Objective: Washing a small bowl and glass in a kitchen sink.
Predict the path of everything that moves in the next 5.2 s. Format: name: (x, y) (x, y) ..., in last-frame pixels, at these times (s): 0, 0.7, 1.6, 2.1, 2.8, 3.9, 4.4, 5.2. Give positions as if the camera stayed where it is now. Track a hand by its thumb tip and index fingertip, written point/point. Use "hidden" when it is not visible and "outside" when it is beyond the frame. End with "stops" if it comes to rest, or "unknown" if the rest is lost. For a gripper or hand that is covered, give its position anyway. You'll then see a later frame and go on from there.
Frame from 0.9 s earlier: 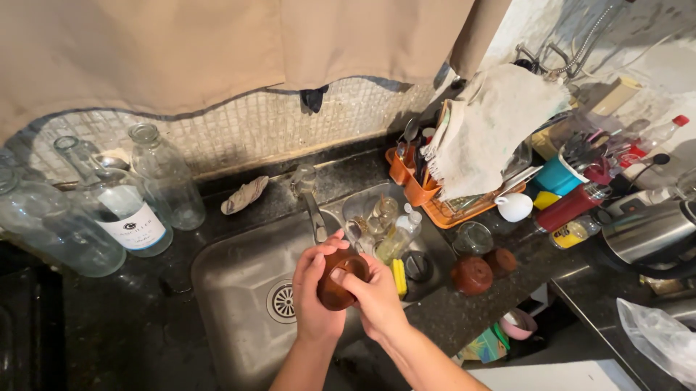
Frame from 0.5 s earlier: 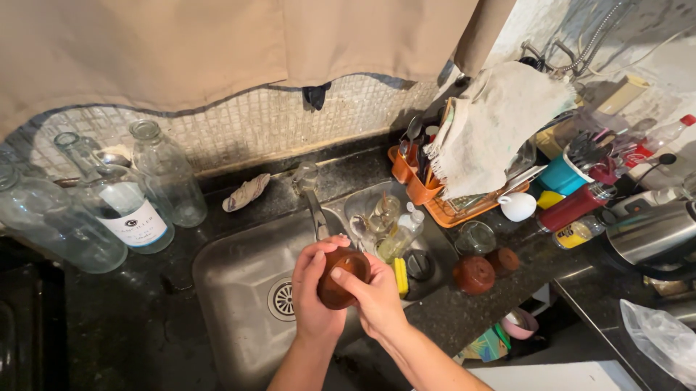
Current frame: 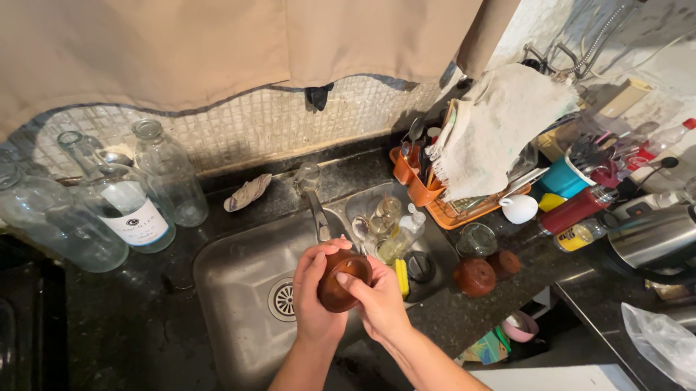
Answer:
small brown bowl: (344, 280) (344, 279) (343, 281) (289, 278) (303, 286) (322, 275) (293, 270) (300, 265)
metal faucet knob: (308, 175) (308, 175) (308, 175) (308, 175) (294, 178) stops
left hand: (322, 261)/(334, 255) (322, 262)/(334, 254) (321, 263)/(335, 255) (267, 267)/(274, 258) (282, 275)/(292, 273) (320, 260)/(318, 258) (278, 262)/(296, 256) (283, 259)/(299, 252)
right hand: (343, 280)/(343, 266) (342, 283)/(341, 267) (343, 284)/(342, 268) (351, 283)/(348, 288) (290, 192)/(288, 179) (325, 258)/(312, 264) (298, 289)/(289, 279) (301, 284)/(296, 271)

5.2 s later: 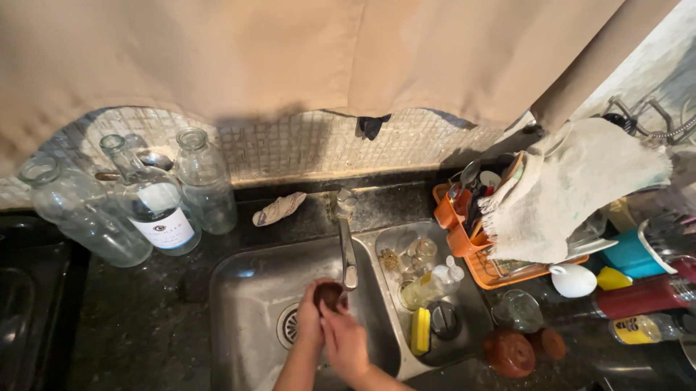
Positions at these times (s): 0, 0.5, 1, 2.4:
left hand: (312, 284)/(329, 280) (323, 281)/(337, 282) (326, 278)/(342, 279) (323, 283)/(342, 276)
right hand: (327, 320)/(323, 304) (343, 304)/(344, 280) (339, 299)/(335, 287) (326, 315)/(323, 294)

